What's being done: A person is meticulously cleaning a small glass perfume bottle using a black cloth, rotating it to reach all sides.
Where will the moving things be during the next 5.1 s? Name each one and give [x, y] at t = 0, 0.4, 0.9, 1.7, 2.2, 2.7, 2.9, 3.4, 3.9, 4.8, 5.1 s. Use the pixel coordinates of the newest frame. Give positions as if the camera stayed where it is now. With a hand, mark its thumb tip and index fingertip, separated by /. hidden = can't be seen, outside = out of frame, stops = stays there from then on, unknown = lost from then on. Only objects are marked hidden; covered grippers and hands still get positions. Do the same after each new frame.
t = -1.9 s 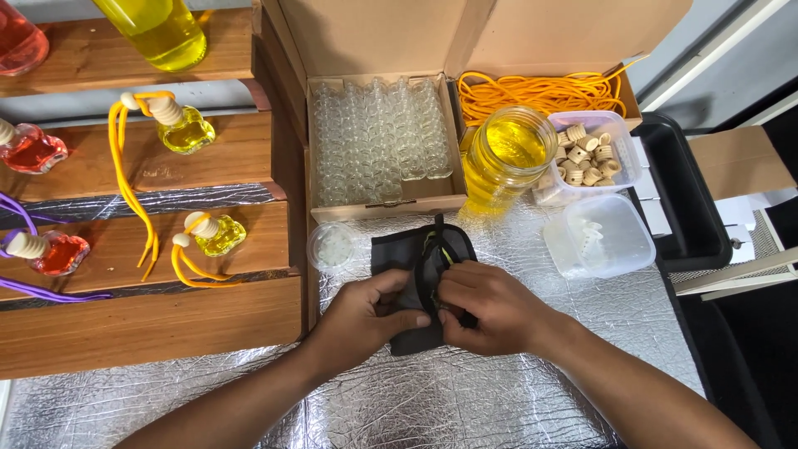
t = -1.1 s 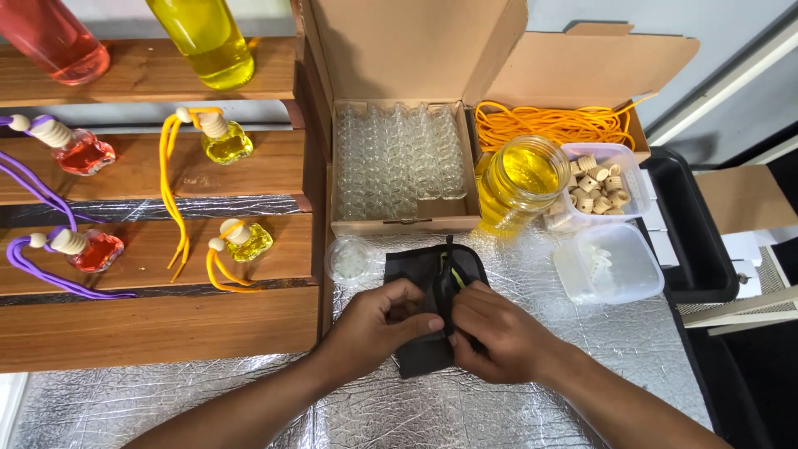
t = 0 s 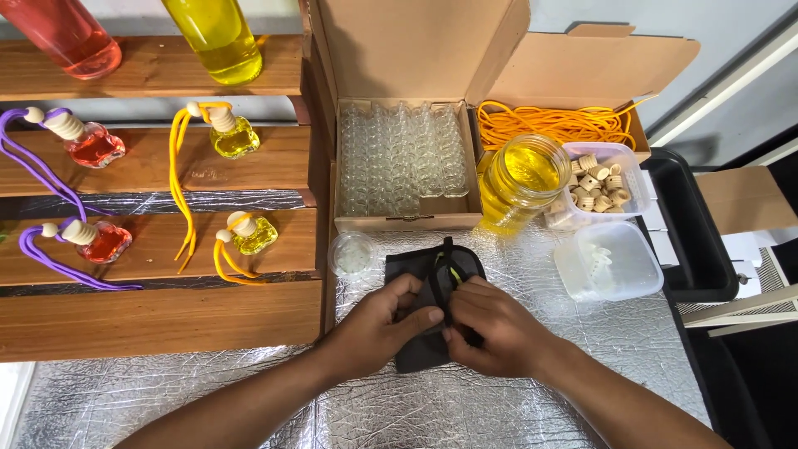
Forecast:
small clear glass perfume bottle: hidden hidden hidden [433, 316] [432, 314] [431, 313] [432, 313] [443, 302] [441, 302] hidden hidden
left hand: [438, 313]/[432, 312] [433, 306]/[431, 308] [432, 313]/[440, 296] [426, 295]/[437, 302] [438, 316]/[437, 306] [421, 291]/[436, 296] [422, 294]/[438, 291] [437, 320]/[437, 300] [432, 311]/[438, 289] [431, 316]/[431, 286] [430, 308]/[427, 287]
right hand: [444, 330]/[457, 333] [439, 328]/[451, 332] [451, 313]/[452, 315] [449, 312]/[447, 312] [450, 313]/[456, 317] [447, 313]/[448, 315] [447, 312]/[448, 312] [450, 310]/[444, 305] [448, 305]/[456, 314] [443, 312]/[450, 312] [443, 301]/[452, 304]

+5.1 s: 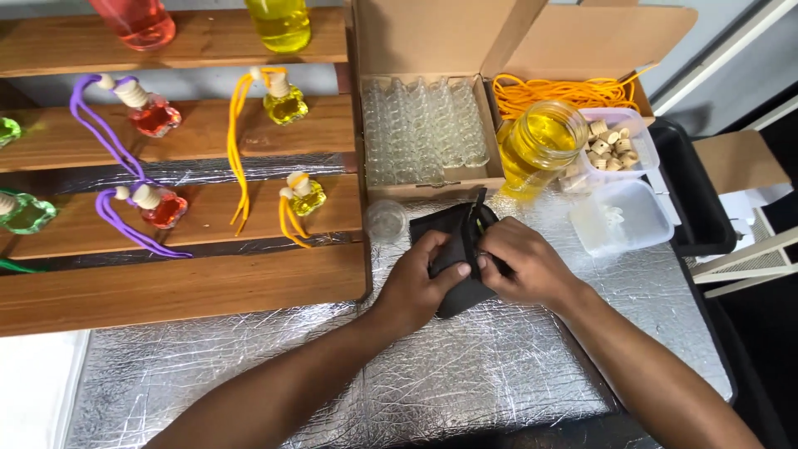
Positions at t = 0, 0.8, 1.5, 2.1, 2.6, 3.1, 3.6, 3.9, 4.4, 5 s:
left hand: [465, 265]/[460, 248] [461, 253]/[460, 245] [460, 267]/[459, 254] [448, 264]/[451, 252] [457, 255]/[462, 249] [463, 260]/[461, 255] [454, 253]/[458, 245] [457, 262]/[449, 264] [459, 263]/[454, 249] [462, 262]/[459, 251]
right hand: [477, 258]/[483, 263] [471, 258]/[486, 260] [471, 273]/[485, 269] [475, 258]/[485, 258] [464, 268]/[473, 265] [469, 269]/[476, 263] [471, 261]/[481, 262] [471, 266]/[483, 267] [475, 252]/[475, 256] [472, 259]/[483, 261]

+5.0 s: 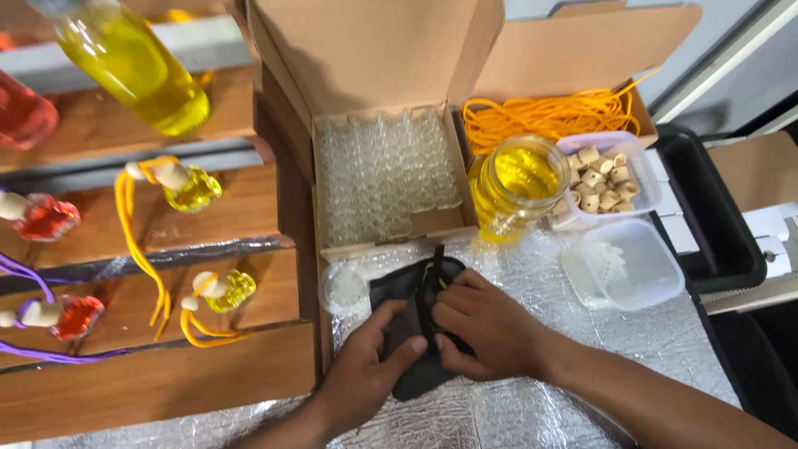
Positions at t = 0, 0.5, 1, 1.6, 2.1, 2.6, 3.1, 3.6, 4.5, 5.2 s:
left hand: [424, 338]/[425, 318] [414, 333]/[426, 318] [403, 315]/[427, 303] [408, 320]/[427, 312] [396, 309]/[427, 305] [404, 316]/[426, 305] [405, 319]/[420, 313] [410, 324]/[416, 322] [403, 316]/[425, 305] [399, 315]/[424, 294]
right hand: [433, 338]/[449, 336] [436, 336]/[442, 332] [431, 341]/[437, 332] [427, 346]/[440, 336] [430, 340]/[439, 333] [422, 342]/[433, 332] [423, 339]/[430, 324] [430, 333]/[440, 323] stops

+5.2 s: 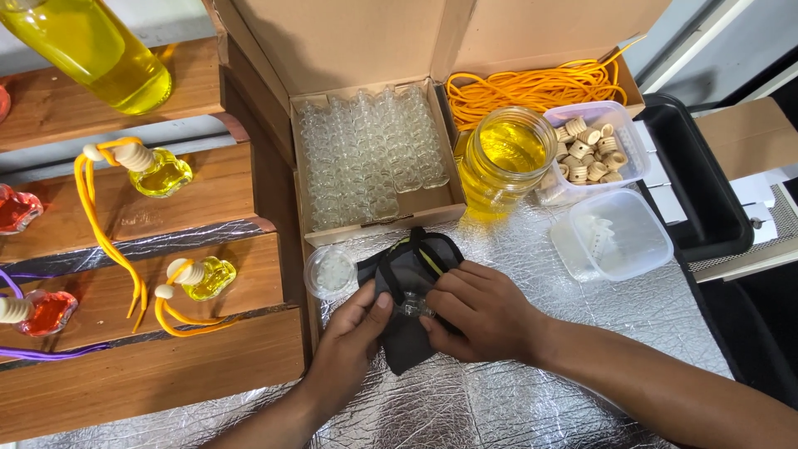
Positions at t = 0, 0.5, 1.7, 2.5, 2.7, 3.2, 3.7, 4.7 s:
small clear glass perfume bottle: [413, 306] [416, 306] hidden [424, 314] [423, 317] [422, 322] [414, 303] [413, 307]
left hand: [388, 296]/[414, 275] [392, 299]/[416, 281] [405, 310]/[421, 296] [407, 313]/[422, 296] [407, 317]/[422, 294] [408, 314]/[422, 302] [395, 297]/[414, 284] [395, 299]/[413, 308]
right hand: [420, 318]/[430, 308] [418, 316]/[430, 307] [423, 326]/[423, 305] [422, 323]/[426, 304] [421, 326]/[425, 307] [419, 333]/[429, 315] [421, 316]/[420, 292] [426, 318]/[427, 299]

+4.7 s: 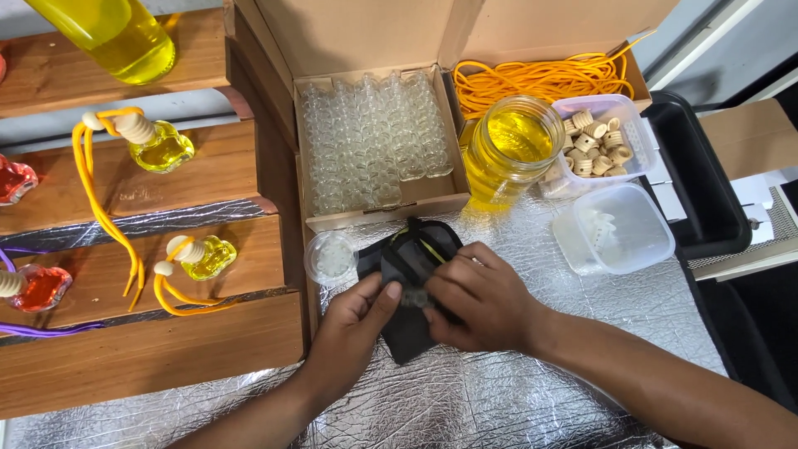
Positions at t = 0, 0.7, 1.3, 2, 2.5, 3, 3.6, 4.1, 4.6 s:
small clear glass perfume bottle: [415, 297] [410, 294] [412, 301] [427, 310] hidden hidden hidden hidden hidden
left hand: [398, 288]/[414, 298] [383, 281]/[419, 285] [389, 282]/[409, 283] [404, 296]/[412, 291] [412, 302]/[414, 297] [418, 308]/[411, 296] [411, 302]/[408, 294] [415, 305]/[415, 294] [418, 317]/[415, 287]
right hand: [428, 308]/[430, 289] [427, 296]/[418, 271] [424, 312]/[434, 285] [425, 314]/[441, 307] [424, 307]/[447, 306] [429, 309]/[445, 305] [424, 305]/[443, 301] [428, 320]/[449, 318] [433, 314]/[451, 314]

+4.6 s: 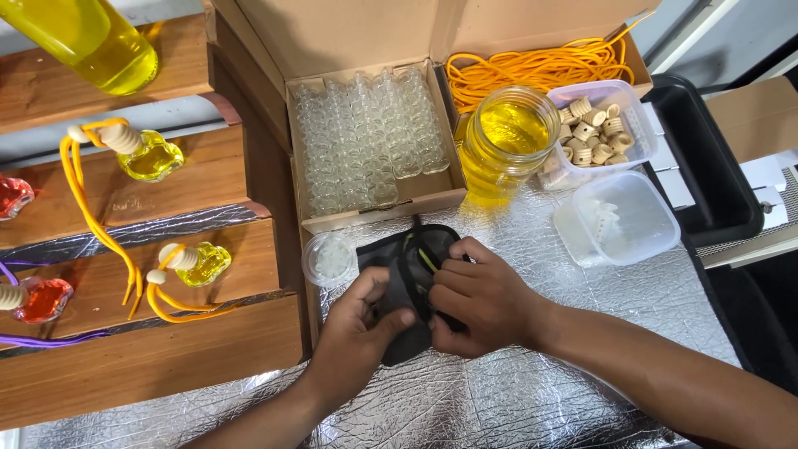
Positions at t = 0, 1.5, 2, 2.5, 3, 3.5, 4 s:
left hand: [417, 315]/[414, 285] [422, 318]/[415, 294] [417, 314]/[415, 293] [406, 306]/[414, 293] [403, 303]/[413, 295] [395, 292]/[412, 277] [410, 304]/[406, 295]

